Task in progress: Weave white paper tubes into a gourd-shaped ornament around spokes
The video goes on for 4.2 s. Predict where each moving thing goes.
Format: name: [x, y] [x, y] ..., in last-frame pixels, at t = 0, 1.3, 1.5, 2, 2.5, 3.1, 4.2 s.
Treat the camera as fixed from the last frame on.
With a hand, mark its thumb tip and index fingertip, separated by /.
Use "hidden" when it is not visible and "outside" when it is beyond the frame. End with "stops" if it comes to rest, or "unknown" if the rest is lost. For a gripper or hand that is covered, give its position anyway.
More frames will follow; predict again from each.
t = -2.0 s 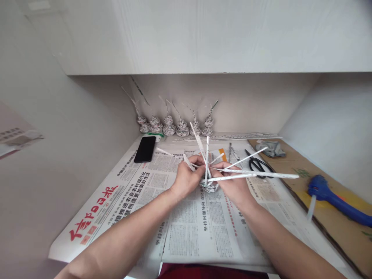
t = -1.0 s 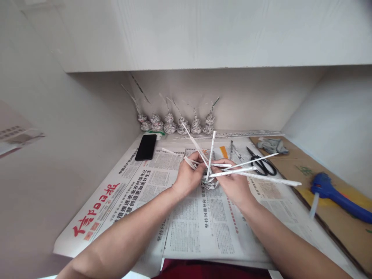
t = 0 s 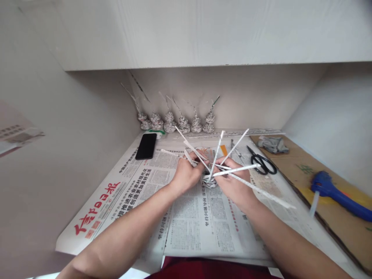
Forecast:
woven paper gourd with spokes: [210, 179] [209, 183] [210, 183] [210, 184] [215, 186] [211, 181] [207, 179]
left hand: [206, 162]/[208, 161] [212, 169]/[210, 164] [209, 168]/[211, 165] [208, 168]/[207, 169] [211, 168]/[209, 165] [207, 166]/[208, 164] [204, 166]/[204, 157]

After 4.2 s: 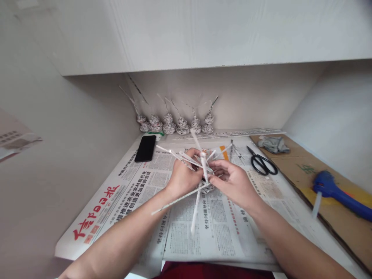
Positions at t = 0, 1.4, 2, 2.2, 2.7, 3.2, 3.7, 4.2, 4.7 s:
left hand: [203, 168]/[204, 159] [205, 169]/[208, 170] [207, 171]/[210, 171] [207, 172]/[209, 171] [208, 169]/[210, 171] [206, 167]/[207, 169] [209, 168]/[211, 168] [209, 164]/[208, 166] [209, 170]/[211, 169]
right hand: [207, 175]/[207, 167] [213, 168]/[214, 170] [211, 170]/[212, 170] [214, 170]/[211, 169] [213, 172]/[213, 172] [210, 171]/[213, 172] [210, 171]/[212, 172] [213, 170]/[217, 174] [214, 172]/[218, 174]

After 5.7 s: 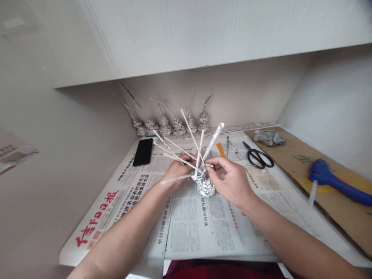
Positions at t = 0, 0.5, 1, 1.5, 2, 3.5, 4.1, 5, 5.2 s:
woven paper gourd with spokes: [204, 184] [205, 186] [204, 186] [206, 185] [206, 186] [204, 184] [190, 159] [184, 157] [186, 158]
left hand: [203, 163]/[200, 163] [206, 162]/[203, 167] [204, 162]/[202, 165] [205, 163]/[204, 165] [206, 162]/[203, 168] [202, 162]/[200, 166] [177, 143]/[177, 149] stops
right hand: [208, 168]/[205, 165] [210, 170]/[205, 169] [208, 173]/[203, 169] [209, 172]/[207, 169] [209, 173]/[206, 171] [205, 174]/[202, 168] [209, 161]/[209, 161] [205, 138]/[205, 138] [207, 136]/[206, 137]

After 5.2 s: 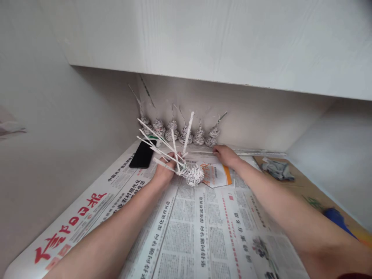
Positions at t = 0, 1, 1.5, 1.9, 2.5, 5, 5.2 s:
woven paper gourd with spokes: [192, 174] [196, 181] [194, 179] [194, 180] [192, 178] [168, 178] [169, 180]
left hand: [183, 154]/[182, 160] [188, 159]/[186, 162] [187, 155]/[185, 160] [187, 157]/[187, 160] [185, 154]/[183, 159] [160, 161]/[162, 166] [161, 162]/[163, 167]
right hand: [214, 153]/[213, 154] [215, 155]/[209, 154] [222, 152]/[216, 151] [225, 159]/[222, 160] [213, 155]/[211, 156] [248, 182]/[243, 176] [238, 186]/[230, 177]

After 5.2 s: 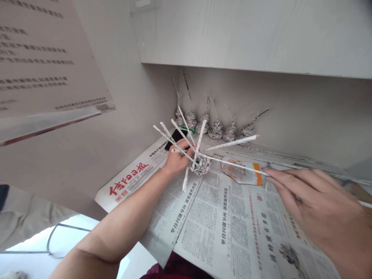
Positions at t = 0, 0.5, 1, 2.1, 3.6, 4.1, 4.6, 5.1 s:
woven paper gourd with spokes: [201, 164] [201, 165] [201, 166] [203, 167] [202, 166] [205, 170] [207, 172] [214, 188]
blue hot glue gun: outside outside outside outside outside outside outside [274, 228]
long white paper tube: [273, 176] [269, 178] [269, 177] [267, 179] [296, 195] [295, 199] stops
left hand: [196, 147]/[197, 152] [197, 148]/[198, 154] [198, 149]/[199, 155] [199, 150]/[199, 156] [199, 152]/[198, 155] [201, 153]/[199, 155] [202, 155]/[201, 157] [213, 164]/[210, 168]
right hand: [274, 182]/[266, 172] [257, 178]/[249, 171] [252, 176]/[247, 171] [231, 170]/[228, 169] [257, 196]/[250, 191] outside unknown

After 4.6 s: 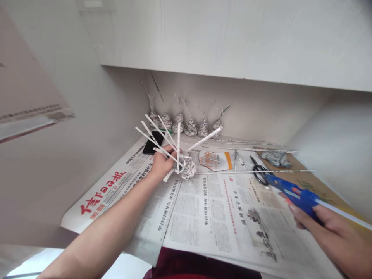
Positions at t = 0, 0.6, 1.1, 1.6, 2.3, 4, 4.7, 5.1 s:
woven paper gourd with spokes: [186, 167] [192, 179] [192, 180] [192, 181] [191, 181] [181, 165] [183, 168] [187, 170]
blue hot glue gun: [298, 203] [231, 192] [227, 192] [226, 192] [228, 189] hidden [299, 189] [299, 189]
left hand: [179, 152]/[179, 154] [189, 158]/[188, 162] [190, 159]/[189, 163] [190, 161]/[190, 165] [191, 161]/[192, 165] [175, 150]/[174, 154] [178, 152]/[178, 156] [180, 154]/[179, 159]

